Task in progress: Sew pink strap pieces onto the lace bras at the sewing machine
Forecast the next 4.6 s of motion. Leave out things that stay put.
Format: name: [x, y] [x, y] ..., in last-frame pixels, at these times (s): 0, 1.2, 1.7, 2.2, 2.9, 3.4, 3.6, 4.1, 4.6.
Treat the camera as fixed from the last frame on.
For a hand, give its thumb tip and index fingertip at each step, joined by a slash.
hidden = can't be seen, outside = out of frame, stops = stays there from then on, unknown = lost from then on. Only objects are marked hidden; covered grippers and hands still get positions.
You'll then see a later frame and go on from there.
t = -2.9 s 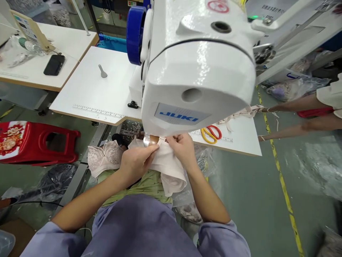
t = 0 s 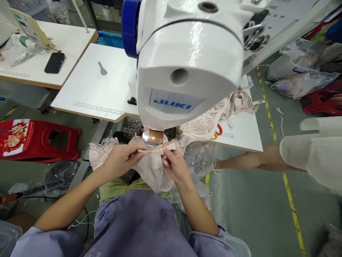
pale pink lace bra: [155, 165] [150, 175] [172, 178] stops
pale pink lace bra: [204, 123] [202, 116] [205, 116] [178, 163] [146, 164] [153, 164] [162, 163] [168, 167] [153, 168]
left hand: [144, 155]/[147, 148] [122, 166]/[118, 166] unknown
right hand: [164, 148]/[163, 150] [211, 136]/[214, 133] [230, 111]/[218, 114] [196, 179]/[184, 157] [166, 160]/[156, 154] [168, 170]/[167, 156] [160, 174]/[160, 161] [147, 185]/[144, 171] [173, 192]/[171, 188]

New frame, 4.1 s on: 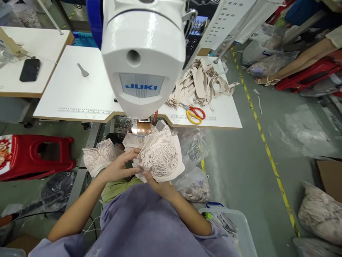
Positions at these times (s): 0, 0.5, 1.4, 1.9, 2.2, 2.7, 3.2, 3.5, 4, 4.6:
pale pink lace bra: [159, 154] [144, 157] [152, 162] [154, 181] [146, 181] [143, 182] [146, 172] [150, 170] [142, 189] [141, 170]
left hand: [141, 168]/[144, 164] [138, 158]/[135, 164] [147, 168]/[139, 174] [146, 174]/[137, 181] [141, 171]/[135, 177] [140, 174]/[134, 181] [143, 177]/[136, 185] [144, 176]/[139, 183] [144, 176]/[138, 183] [125, 169]/[121, 174]
right hand: [144, 176]/[139, 163] [167, 176]/[166, 174] [174, 48]/[186, 49] [142, 189]/[132, 169] [140, 182]/[149, 172] [144, 181]/[142, 175] [171, 79]/[170, 94] [167, 52]/[164, 72] [144, 191]/[134, 167] [166, 168]/[158, 161]

